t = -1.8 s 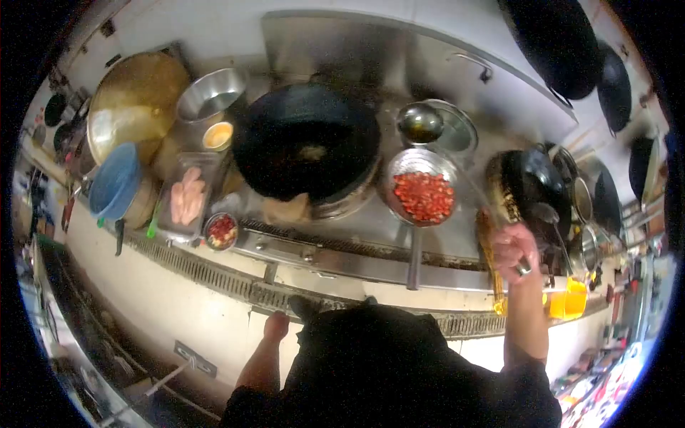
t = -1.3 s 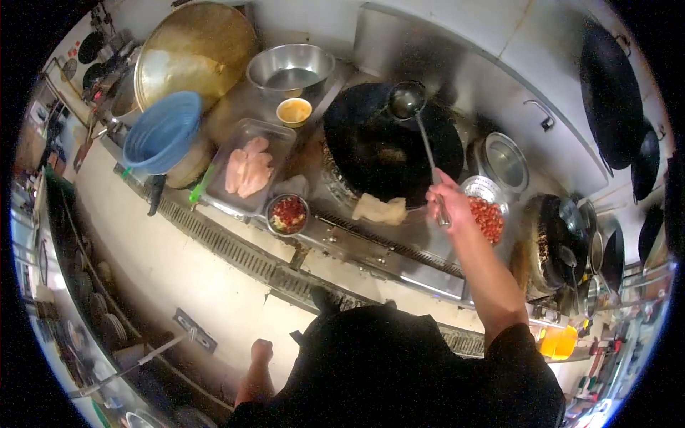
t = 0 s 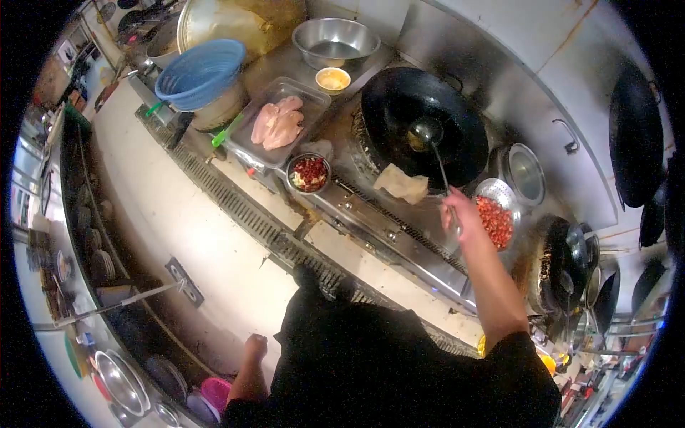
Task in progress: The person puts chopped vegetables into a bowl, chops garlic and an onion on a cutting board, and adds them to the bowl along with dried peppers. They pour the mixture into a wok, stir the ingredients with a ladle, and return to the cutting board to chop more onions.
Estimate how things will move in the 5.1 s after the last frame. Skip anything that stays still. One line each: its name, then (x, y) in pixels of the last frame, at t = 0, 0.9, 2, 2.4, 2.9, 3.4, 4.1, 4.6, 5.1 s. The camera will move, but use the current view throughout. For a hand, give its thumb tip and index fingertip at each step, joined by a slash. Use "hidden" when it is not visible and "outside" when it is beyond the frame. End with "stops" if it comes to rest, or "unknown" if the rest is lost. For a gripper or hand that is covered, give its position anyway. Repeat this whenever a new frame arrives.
long-handled steel ladle: (440, 163) (412, 142) (414, 143) (424, 143) (437, 145) (440, 165) (461, 174) (484, 185) (469, 179)
small steel bowl: (308, 173) (308, 173) (308, 173) (308, 173) (308, 173) (308, 173) (337, 147) (419, 83) (436, 102)
chopped vegetable and dried pepper mix: (308, 173) (308, 173) (308, 173) (308, 173) (308, 173) (308, 173) (337, 147) (425, 123) (437, 145)
left hand: (264, 338)/(262, 339) (227, 285)/(226, 287) (230, 278)/(229, 279) (236, 278)/(235, 278) (234, 277)/(233, 278) (280, 220)/(283, 225) (318, 156)/(318, 157) (407, 103)/(411, 97) (424, 115)/(426, 110)
right hand: (447, 197)/(450, 186) (427, 162)/(429, 168) (417, 163)/(420, 167) (421, 168)/(423, 171) (440, 217)/(450, 194) (442, 252)/(454, 229) (445, 259)/(457, 238) (455, 276)/(474, 254) (449, 281)/(465, 255)

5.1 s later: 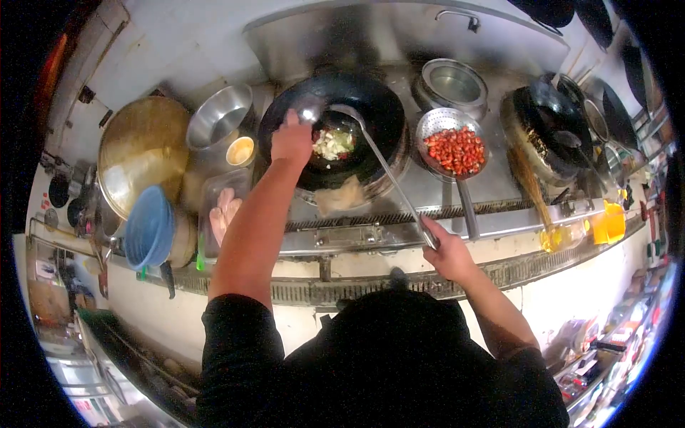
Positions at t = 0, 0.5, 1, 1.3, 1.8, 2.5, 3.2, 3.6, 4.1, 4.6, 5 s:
long-handled steel ladle: (377, 153) (373, 169) (354, 147) (351, 135) (353, 138) (358, 140) (356, 130) (347, 166) (350, 150) (365, 145) (329, 166)
small steel bowl: (307, 111) (282, 134) (257, 256) (260, 302) (259, 287) (272, 246) stops
chopped vegetable and dried pepper mix: (334, 146) (327, 143) (326, 137) (325, 137) (317, 147) (317, 147) (325, 142) (317, 156) (324, 149) (320, 151) (315, 152)
left hand: (302, 134)/(302, 128) (278, 159)/(276, 165) (260, 277)/(261, 280) (268, 315)/(271, 320) (266, 303)/(269, 306) (278, 265)/(285, 269) (306, 347)/(309, 351) (309, 336)/(310, 339) (312, 348)/(311, 347) (314, 343)/(313, 346) (304, 338)/(305, 342)
right hand: (428, 252)/(426, 218) (435, 246)/(426, 215) (402, 196)/(390, 171) (381, 182)/(376, 157) (383, 199)/(382, 176) (385, 197)/(386, 172) (378, 176)/(377, 153) (424, 187)/(395, 168) (386, 192)/(382, 170) (406, 197)/(399, 172) (384, 214)/(373, 191)

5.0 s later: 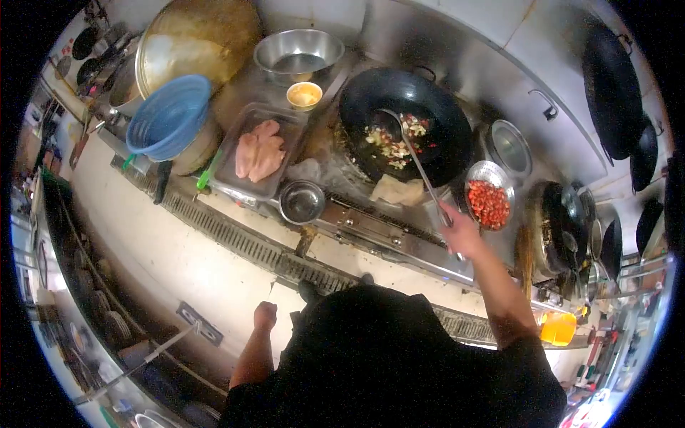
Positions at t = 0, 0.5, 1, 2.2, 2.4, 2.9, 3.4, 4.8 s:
long-handled steel ladle: (416, 162) (431, 156) (455, 156) (413, 158) (440, 155) (430, 170) (424, 169) (445, 158)
left hand: (274, 306)/(273, 311) (281, 319)/(277, 319) (281, 313)/(276, 315) (276, 316)/(274, 318) stops
right hand: (444, 227)/(441, 203) (441, 203)/(444, 183) (458, 222)/(462, 200) (442, 221)/(440, 195) (444, 212)/(444, 191) (447, 228)/(448, 205) (454, 238)/(450, 216) (451, 218)/(454, 197)

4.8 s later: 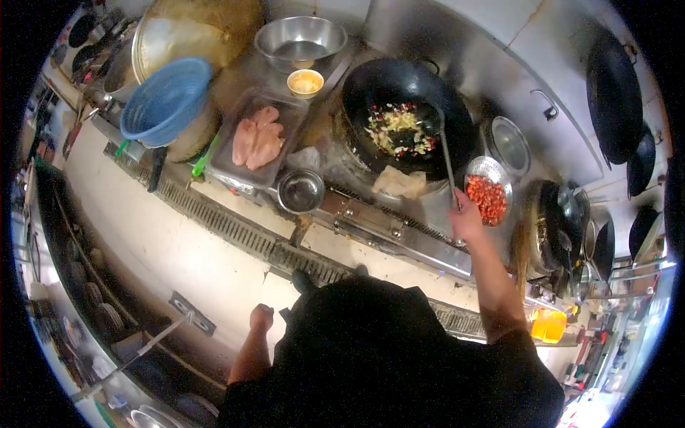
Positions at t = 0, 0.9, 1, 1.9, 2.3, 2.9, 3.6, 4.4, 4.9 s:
long-handled steel ladle: (446, 152) (421, 150) (424, 165) (404, 171) stops
chopped vegetable and dried pepper mix: (399, 129) (410, 129) (406, 129) (416, 132) stops
left hand: (271, 309)/(267, 311) (272, 308)/(268, 310) (270, 307)/(267, 309) (335, 255)/(328, 252) (377, 256)/(369, 252) (436, 300)/(426, 293) (429, 316)/(426, 310) (390, 301)/(385, 294) (396, 274)/(390, 257)
right hand: (452, 212)/(456, 191) (450, 217)/(449, 193) (452, 227)/(451, 202) (415, 368)/(413, 374) (414, 372)/(414, 373) (453, 394)/(450, 393) (444, 398)/(440, 398) (456, 370)/(456, 369) (448, 368)/(451, 365)

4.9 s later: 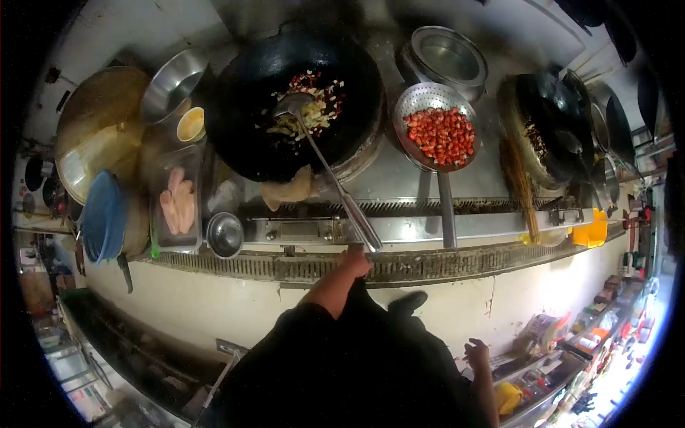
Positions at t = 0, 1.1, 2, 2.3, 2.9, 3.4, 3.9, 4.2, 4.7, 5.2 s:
red onion piece: hidden hidden hidden (588, 377) (588, 377) (587, 379) (595, 371) (594, 370) (600, 357) (601, 357)
left hand: (369, 264)/(358, 247) (426, 276)/(416, 272) (591, 260)/(589, 255) (599, 270)/(597, 266) (612, 331)/(612, 332) (589, 375)/(588, 377) (596, 369)/(595, 371) (596, 368)/(594, 371) (601, 356)/(600, 358) (601, 355)/(601, 358)
right hand: (465, 346)/(469, 340) (493, 360)/(488, 361) (543, 356)/(540, 356) (565, 336)/(562, 338) (603, 348)/(602, 352) (608, 345)/(603, 352) (605, 346)/(601, 351) (604, 349)/(600, 353) (606, 352)/(602, 354) (608, 354)/(605, 353)

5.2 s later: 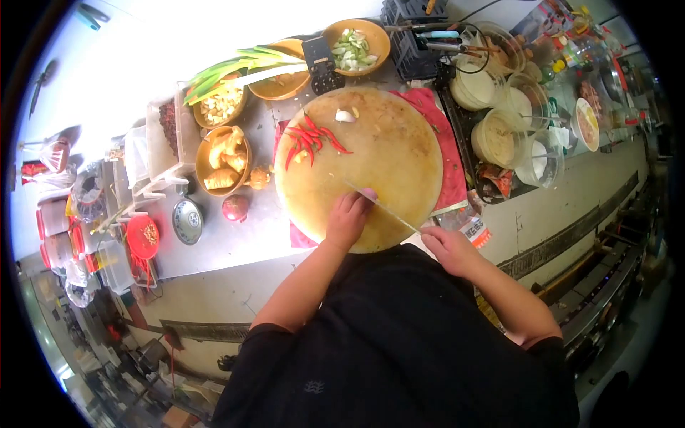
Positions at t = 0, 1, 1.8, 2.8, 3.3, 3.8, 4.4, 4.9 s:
steel cleaver: (384, 209) (373, 205) (367, 216) (394, 195) (399, 200) (396, 209) (386, 195) (380, 205)
red onion piece: (366, 197) (364, 197) (362, 199) (368, 199) (381, 195) (377, 195) stops
left hand: (369, 206)/(369, 197) (365, 211)/(365, 199) (357, 216)/(362, 202) (368, 201)/(373, 191) (384, 205)/(380, 188) (381, 208)/(383, 195) (379, 208)/(381, 194) (376, 205)/(380, 191)
right hand: (425, 239)/(424, 234) (415, 239)/(414, 234) (406, 249)/(407, 239) (426, 238)/(423, 232) (428, 239)/(426, 236) (428, 250)/(426, 244) (410, 227)/(408, 221) (410, 242)/(411, 236)

